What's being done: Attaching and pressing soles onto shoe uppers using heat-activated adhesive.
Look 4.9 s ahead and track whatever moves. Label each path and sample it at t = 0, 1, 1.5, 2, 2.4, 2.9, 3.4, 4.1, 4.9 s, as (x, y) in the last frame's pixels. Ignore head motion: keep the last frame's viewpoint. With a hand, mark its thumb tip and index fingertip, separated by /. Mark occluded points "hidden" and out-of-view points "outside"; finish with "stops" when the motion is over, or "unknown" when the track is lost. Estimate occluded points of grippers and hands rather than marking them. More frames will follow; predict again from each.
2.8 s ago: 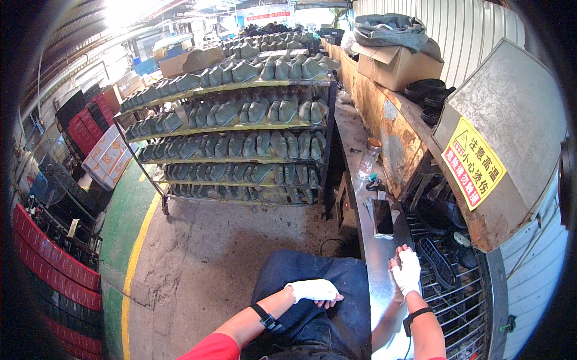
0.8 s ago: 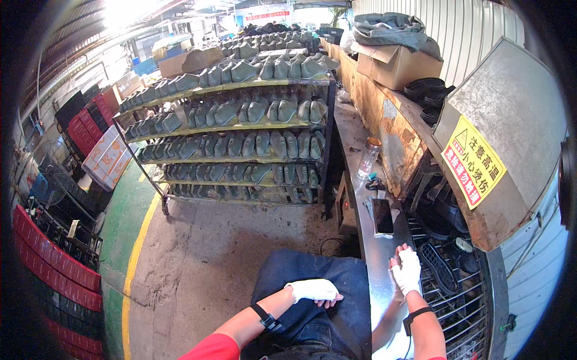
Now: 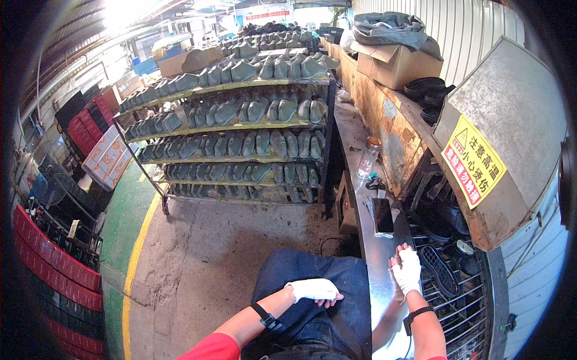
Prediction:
black rubber shoe sole: (439, 270) (439, 270) (439, 270) (439, 270) (439, 270) (439, 270) (439, 270) (439, 270) (459, 280)
left hand: (343, 298)/(331, 306) (343, 298)/(331, 305) (343, 298)/(331, 306) (343, 298)/(331, 306) (343, 298)/(331, 306) (343, 298)/(331, 306) (343, 298)/(331, 306) (336, 299)/(330, 305) (347, 282)/(353, 287)
right hand: (393, 262)/(400, 249) (393, 262)/(400, 248) (393, 262)/(400, 248) (393, 262)/(400, 248) (393, 262)/(400, 248) (393, 262)/(400, 247) (393, 262)/(401, 247) (391, 262)/(399, 249) (385, 323)/(388, 288)

